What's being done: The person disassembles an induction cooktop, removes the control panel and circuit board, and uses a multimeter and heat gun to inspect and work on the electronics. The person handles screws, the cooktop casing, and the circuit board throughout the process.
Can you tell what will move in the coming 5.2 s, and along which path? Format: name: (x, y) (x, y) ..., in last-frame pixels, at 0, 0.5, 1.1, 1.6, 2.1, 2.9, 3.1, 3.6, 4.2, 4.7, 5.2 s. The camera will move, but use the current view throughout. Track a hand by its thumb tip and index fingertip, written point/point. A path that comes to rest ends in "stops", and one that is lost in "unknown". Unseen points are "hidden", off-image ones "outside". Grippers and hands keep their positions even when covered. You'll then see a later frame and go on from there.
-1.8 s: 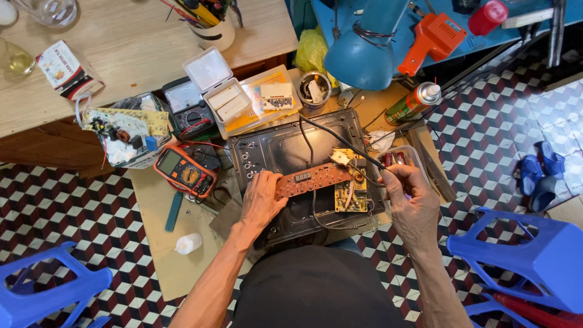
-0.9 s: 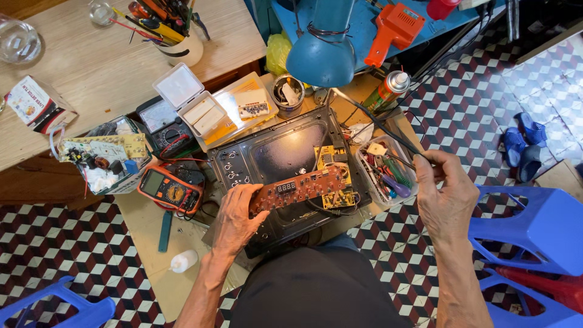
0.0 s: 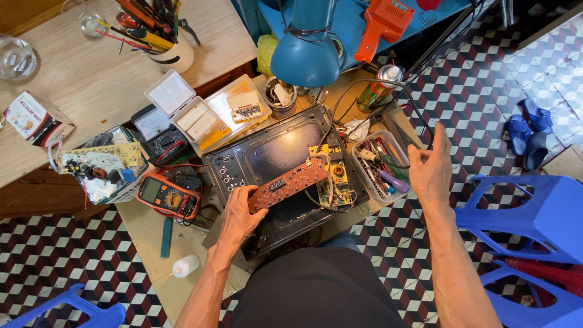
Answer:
long reddish-brown control panel board: (287, 185) (293, 182) (297, 173) (292, 140) (282, 131) (275, 161) (274, 164) (295, 178) (296, 182) (304, 168) (321, 167)
yellow power circuit board: (331, 177) (335, 171) (335, 166) (335, 166) (335, 166) (335, 166) (331, 163) (344, 161) (337, 165) (332, 172) (332, 174)
black power cord: (408, 98) (428, 93) stops
left hand: (264, 211)/(255, 188) (270, 210)/(259, 186) (276, 198)/(265, 180) (247, 142)/(254, 144) (235, 132)/(242, 133) (236, 170)/(224, 156) (235, 173)/(221, 160) (255, 203)/(256, 189) (280, 193)/(268, 195) (294, 188)/(291, 172) (322, 189)/(302, 165)
right hand: (413, 146)/(439, 123) (332, 188)/(353, 165) (337, 165)/(339, 146) (333, 119)/(333, 118) (327, 112)/(325, 111) (323, 152)/(318, 149) (336, 152)/(333, 146) (345, 160)/(349, 155) (352, 169)/(361, 162) (343, 170)/(340, 173) (349, 173)/(339, 170)

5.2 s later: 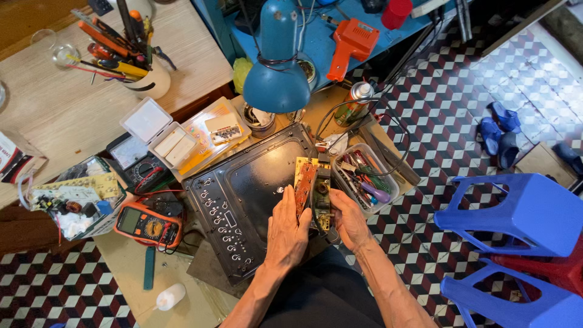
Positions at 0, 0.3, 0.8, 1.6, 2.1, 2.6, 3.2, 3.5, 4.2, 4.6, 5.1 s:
long reddish-brown control panel board: (304, 188) (359, 184) (392, 175) (369, 169) stops
yellow power circuit board: (316, 193) (350, 175) (394, 156) (385, 170) stops
handful of small screws: hidden hidden hidden hidden hidden hidden hidden (279, 216) (268, 210) (275, 204) (282, 201)
left hand: (306, 212)/(285, 188) (361, 219)/(342, 184) (351, 223)/(332, 207) (294, 234)/(288, 234) (282, 244)/(278, 243) (282, 238)/(280, 233) (269, 213)/(270, 209) (270, 207)/(285, 203) (258, 201)/(273, 197) (267, 193)/(282, 190) (270, 189)/(286, 185)
right hand: (332, 192)/(322, 189) (374, 190)/(362, 177) (403, 152)/(401, 147) (395, 176)/(394, 174) (294, 243)/(301, 239) (288, 209)/(293, 204) (277, 203)/(278, 202) (275, 212)/(269, 204) (284, 171)/(286, 165) (287, 175)/(288, 176) (289, 173)/(292, 173)

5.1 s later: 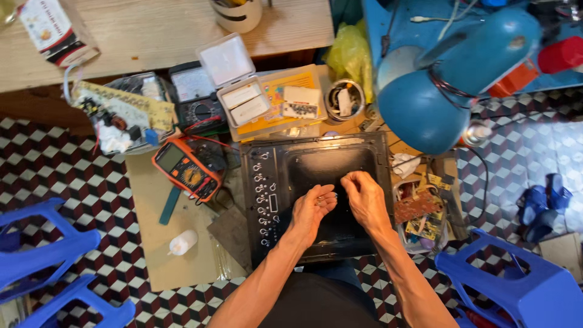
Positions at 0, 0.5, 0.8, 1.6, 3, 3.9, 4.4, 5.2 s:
black cooktop casing: (319, 199) (319, 199) (319, 199) (319, 199) (328, 201) (327, 199) (328, 194) (326, 210)
handful of small screws: (321, 202) (264, 226) (271, 216) (215, 249) hidden hidden (250, 250) hidden
left hand: (316, 186)/(331, 187) (258, 211)/(273, 208) (265, 201)/(279, 199) (200, 240)/(214, 231) (259, 245)/(258, 238) (243, 228)/(252, 227) (241, 237)/(256, 230) (295, 241)/(310, 231)
right hand: (345, 182)/(347, 182) (285, 187)/(286, 181) (295, 185)/(295, 181) (294, 180)/(292, 176) (396, 199)/(394, 197) (388, 181)/(393, 176) (379, 162)/(382, 161) (332, 235)/(317, 237)

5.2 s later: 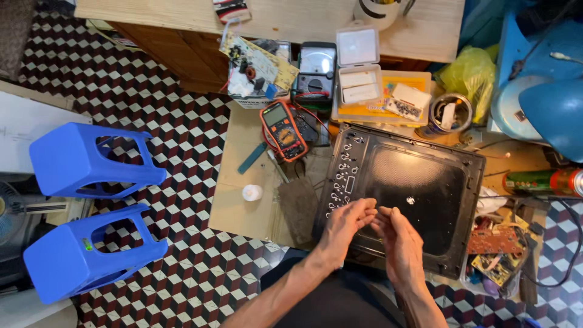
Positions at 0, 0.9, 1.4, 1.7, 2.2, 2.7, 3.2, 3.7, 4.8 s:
handful of small screws: hidden (341, 212) (371, 241) (374, 232) (341, 233) (308, 229) (277, 226) (248, 224) (276, 250)
orange digital multimeter: (283, 130) (273, 122) (278, 130) (274, 135) (285, 154) (271, 146) (268, 139) stops
left hand: (359, 198)/(372, 200) (271, 154)/(258, 137) (290, 130)/(249, 117) (288, 140)/(245, 123) (285, 176)/(253, 142) (241, 153)/(230, 134) (230, 180)/(228, 172) (231, 183)/(231, 177) (288, 160)/(289, 158)
right hand: (394, 208)/(377, 208) (354, 201)/(345, 202) (378, 229)/(369, 232) (380, 219)/(370, 223) (344, 220)/(335, 224) (257, 237)/(249, 241) (239, 237)/(232, 239) (253, 214)/(245, 215) (286, 238)/(275, 241)

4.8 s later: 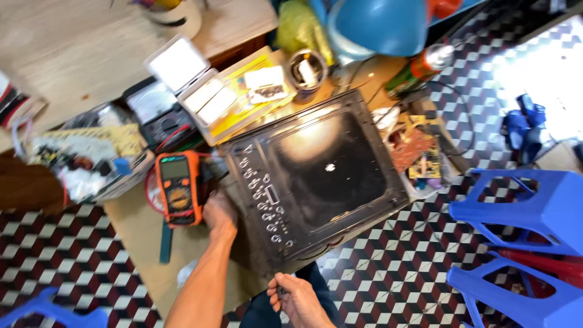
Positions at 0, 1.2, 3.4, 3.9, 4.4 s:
right hand: (281, 274)/(273, 286) (291, 266)/(283, 278) outside outside outside

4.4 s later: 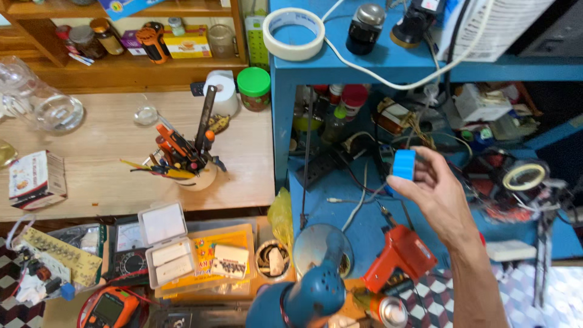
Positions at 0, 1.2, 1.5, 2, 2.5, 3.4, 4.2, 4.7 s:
small round blue hinged case: (404, 165) outside outside outside outside outside outside outside
left hand: (338, 308)/(350, 311) outside outside outside outside outside outside outside
right hand: (394, 181)/(410, 151) outside outside outside outside outside outside outside

